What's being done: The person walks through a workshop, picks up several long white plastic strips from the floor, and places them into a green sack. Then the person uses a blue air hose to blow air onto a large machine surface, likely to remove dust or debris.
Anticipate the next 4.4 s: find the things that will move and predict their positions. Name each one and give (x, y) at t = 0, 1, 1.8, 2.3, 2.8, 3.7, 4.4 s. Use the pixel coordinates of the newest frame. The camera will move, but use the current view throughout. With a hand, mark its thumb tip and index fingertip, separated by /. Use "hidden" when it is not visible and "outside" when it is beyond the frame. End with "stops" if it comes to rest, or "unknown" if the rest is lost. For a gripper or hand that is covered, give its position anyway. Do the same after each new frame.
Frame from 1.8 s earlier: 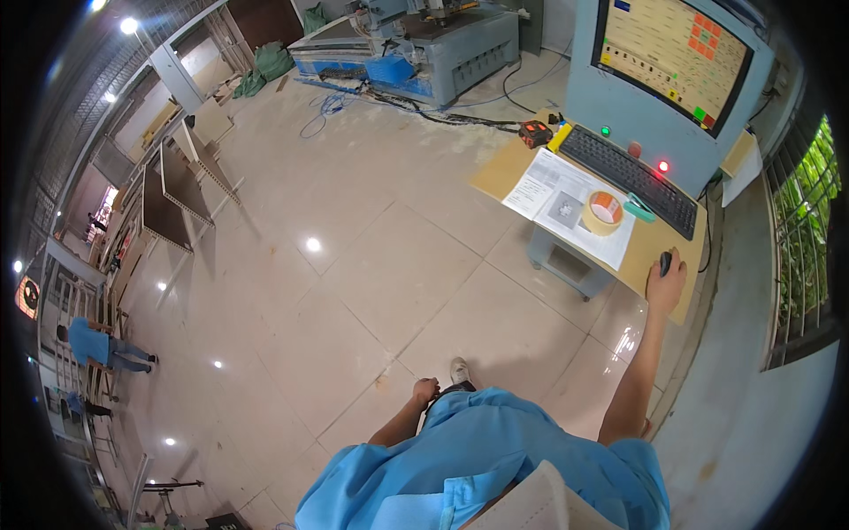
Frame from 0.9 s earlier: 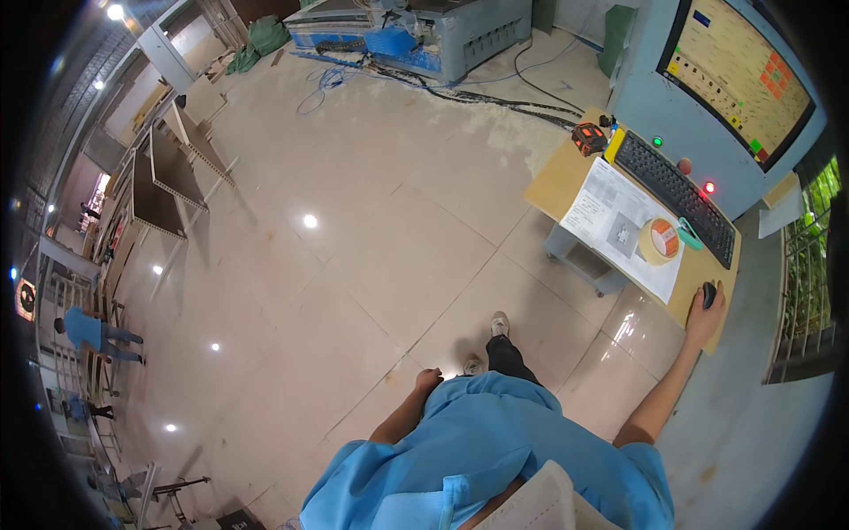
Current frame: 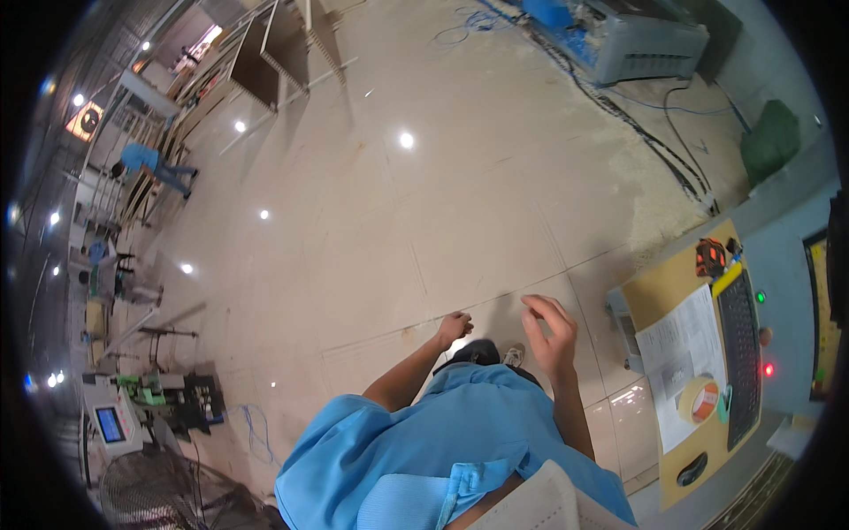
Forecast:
left hand: (469, 316)/(470, 319) (392, 174)/(395, 182) (367, 74)/(369, 77) (370, 29)/(371, 32) (368, 21)/(369, 23) outside outside
right hand: (532, 313)/(530, 298) (507, 203)/(507, 207) (444, 56)/(445, 58) (438, 35)/(440, 38) (420, 5)/(422, 7) outside outside

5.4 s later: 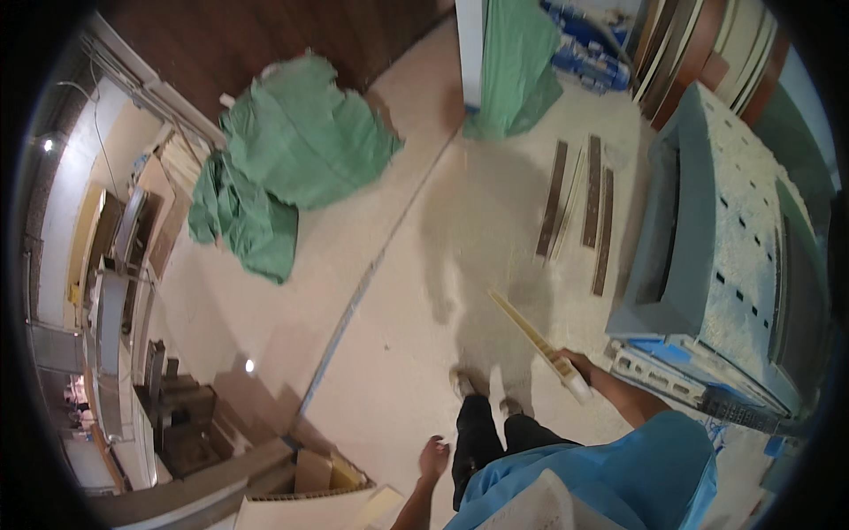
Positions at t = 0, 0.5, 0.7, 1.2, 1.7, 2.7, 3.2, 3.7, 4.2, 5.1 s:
wide wood-grain hollow plastic strip: (541, 344) (588, 243) (595, 160) outside outside (543, 5) (514, 38) hidden hidden hidden
long brown and white hollow plastic strip: (552, 199) (552, 199) (552, 199) (552, 199) (552, 199) (552, 199) (552, 199) (552, 199) (552, 199) (584, 160)
green woven sack: (515, 66) (515, 66) (515, 66) (515, 66) (519, 59) (515, 60) (502, 58) (494, 36) (490, 36) (471, 46)
left hand: (449, 445)/(442, 439) (425, 262)/(421, 250) (484, 156)/(484, 143) outside (521, 13)/(520, 14) (521, 25)/(523, 30) (504, 23)/(504, 22) (511, 10)/(518, 9) (515, 32)/(502, 21) (512, 63)/(534, 60)
right hand: (556, 357)/(551, 362) (608, 291)/(598, 289) (617, 208)/(608, 215) (614, 23)/(619, 55) outside outside (515, 16)/(526, 31) (585, 1)/(581, 8) (552, 196)/(568, 209) (584, 172)/(586, 178)

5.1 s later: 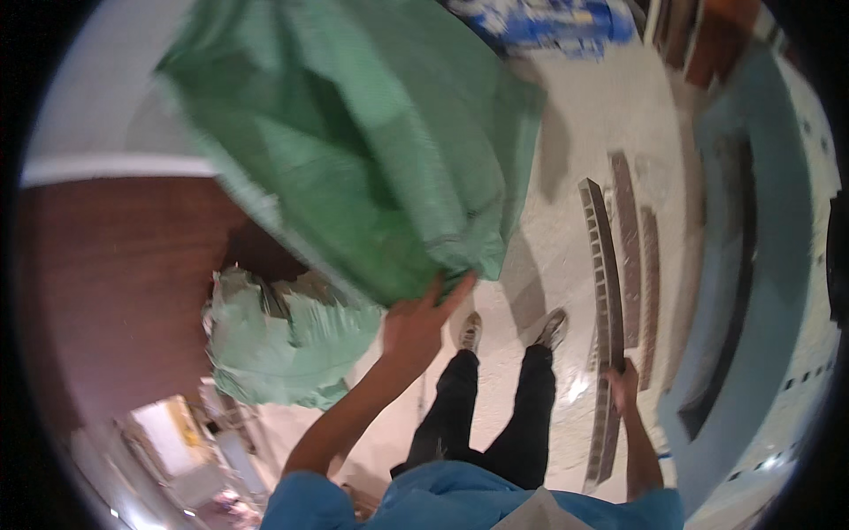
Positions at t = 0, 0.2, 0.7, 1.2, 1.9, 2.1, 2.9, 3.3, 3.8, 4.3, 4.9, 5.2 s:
long brown and white hollow plastic strip: (609, 318) (631, 285) (485, 250) (443, 246) (407, 253) (458, 272) hidden hidden hidden hidden hidden hidden
long brown and white hollow plastic strip: (649, 294) (649, 294) (649, 294) (649, 294) (649, 294) (649, 294) (649, 294) (649, 294) (649, 294) (663, 293) (255, 307) (254, 318)
green woven sack: (365, 146) (387, 123) (416, 121) (421, 113) (435, 127) (429, 124) (339, 172) (379, 138) (451, 172) (436, 155) (414, 123) (438, 133)
left hand: (427, 314)/(465, 278) (453, 314)/(496, 280) (494, 298)/(529, 267) (503, 289)/(541, 260) (531, 269)/(558, 252) (518, 327)/(542, 307) (352, 425)/(388, 410) (338, 390)/(347, 336) (385, 292)/(346, 274) (419, 269)/(394, 263) (483, 317)/(502, 290) (524, 362)/(543, 335)
right hand: (605, 368)/(611, 361) (621, 436)/(629, 406) (410, 418)/(472, 378) (340, 390)/(423, 346) (362, 493)/(448, 436) (379, 326)/(406, 330) (330, 125)/(363, 125) (617, 267)/(624, 253) (633, 344)/(654, 341) (642, 357)/(654, 355) (548, 487)/(568, 433) (419, 429)/(462, 382)

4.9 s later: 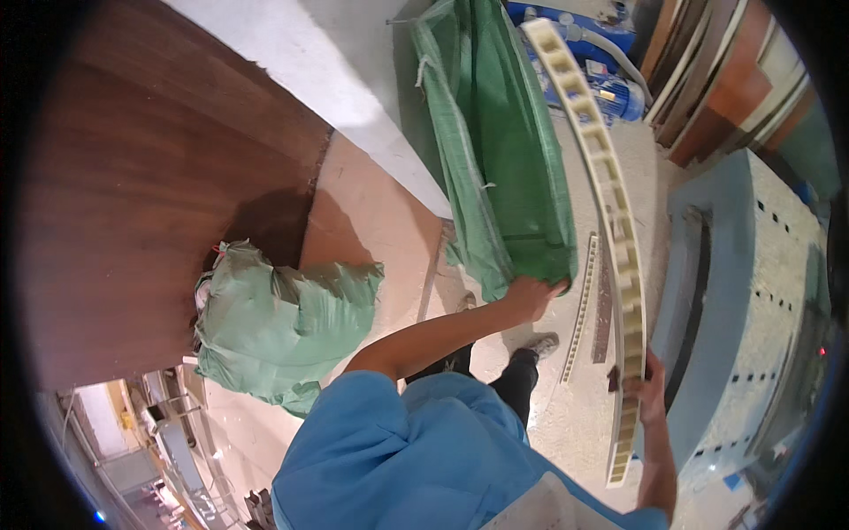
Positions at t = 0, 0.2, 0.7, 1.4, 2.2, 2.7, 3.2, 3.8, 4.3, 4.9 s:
long brown and white hollow plastic strip: (621, 238) (592, 248) (541, 198) hidden hidden hidden hidden hidden hidden hidden
long brown and white hollow plastic strip: (604, 305) (604, 305) (604, 305) (604, 305) (604, 305) (608, 308) (627, 289) (585, 295) (506, 181) hidden
green woven sack: (497, 152) (517, 167) (511, 170) (496, 170) (489, 199) (498, 165) (491, 145) (498, 191) (483, 208) (474, 206)
left hand: (540, 302)/(555, 284) (577, 329)/(591, 310) (564, 360)/(587, 327) (497, 340)/(519, 313) (477, 268)/(460, 246) (477, 285)/(451, 260) (524, 279)/(532, 262) (548, 324)/(548, 317) (524, 346)/(522, 338) (502, 347)/(505, 321)
right hand: (627, 382)/(624, 356) (611, 317)/(600, 309) (507, 134)/(505, 146) (602, 177)/(585, 154) (584, 331)/(607, 326) (588, 366)/(598, 364) (613, 445)/(628, 413) (580, 265)/(555, 281) (488, 137)/(491, 152) (515, 278)/(545, 267)

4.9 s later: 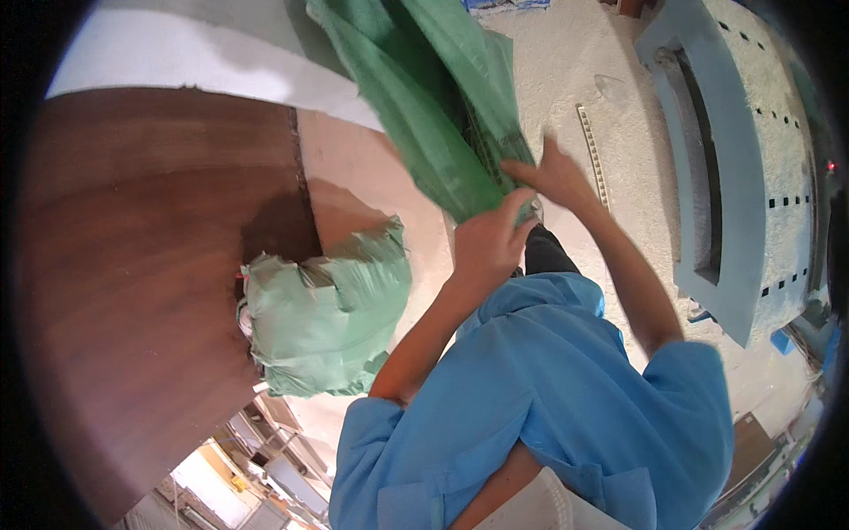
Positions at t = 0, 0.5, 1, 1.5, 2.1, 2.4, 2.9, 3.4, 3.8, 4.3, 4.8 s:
thin white hollow plastic strip: (593, 156) (593, 156) (593, 156) (593, 156) (588, 170) (598, 155) (552, 174) (449, 241) (425, 76) hidden hidden
green woven sack: (431, 106) (416, 76) (393, 85) (406, 92) (434, 110) (375, 102) (446, 85) (425, 39) (422, 55) (426, 71) (491, 119)
left hand: (521, 226)/(513, 199) (391, 202)/(384, 184) (298, 186)/(307, 174) (334, 239)/(341, 240) (382, 232)/(378, 232) (416, 249)/(409, 237) (474, 224)/(483, 230) (490, 197)/(487, 186) (489, 225)/(489, 214) (416, 215)/(426, 207) (405, 109)/(449, 110)
right hand: (505, 158)/(530, 137) (411, 146)/(419, 169) (337, 151)/(336, 173) (565, 209)/(567, 217) (588, 229)/(597, 229) (609, 231)/(612, 226) (593, 282)/(550, 288) (361, 212)/(376, 220) (404, 81)/(402, 81) (351, 79)/(365, 83) (560, 370)/(558, 369)

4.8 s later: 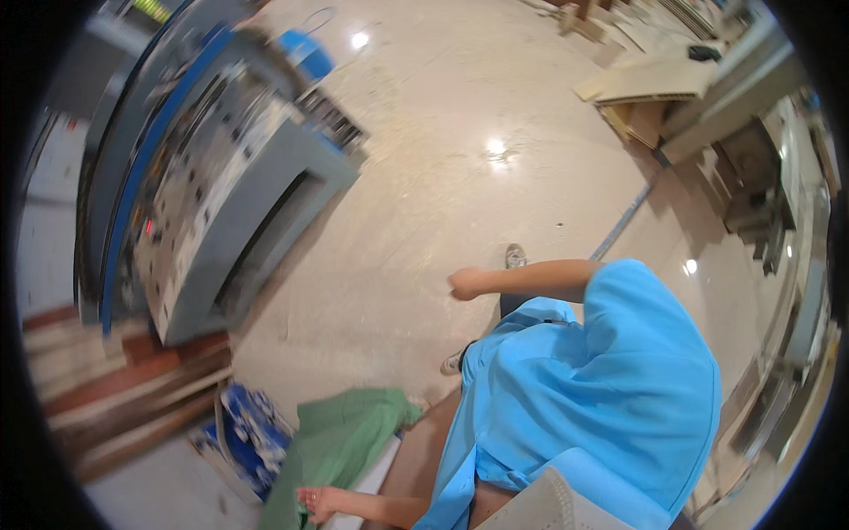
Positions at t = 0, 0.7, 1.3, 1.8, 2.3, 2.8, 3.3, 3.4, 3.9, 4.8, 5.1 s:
blue air hose with blow gun: (318, 20) (318, 20) (318, 20) (318, 20) (318, 20) (318, 20) (318, 20) (318, 20) (318, 20) (284, 19) outside
left hand: (310, 520)/(301, 503) (475, 136)/(473, 145) (495, 7)/(496, 15) (430, 31)/(439, 42) outside outside outside outside (323, 21)/(326, 27) (309, 8)/(310, 9) outside
right hand: (454, 297)/(461, 290) (587, 165)/(586, 172) (572, 103)/(573, 109) outside outside outside outside outside outside outside outside

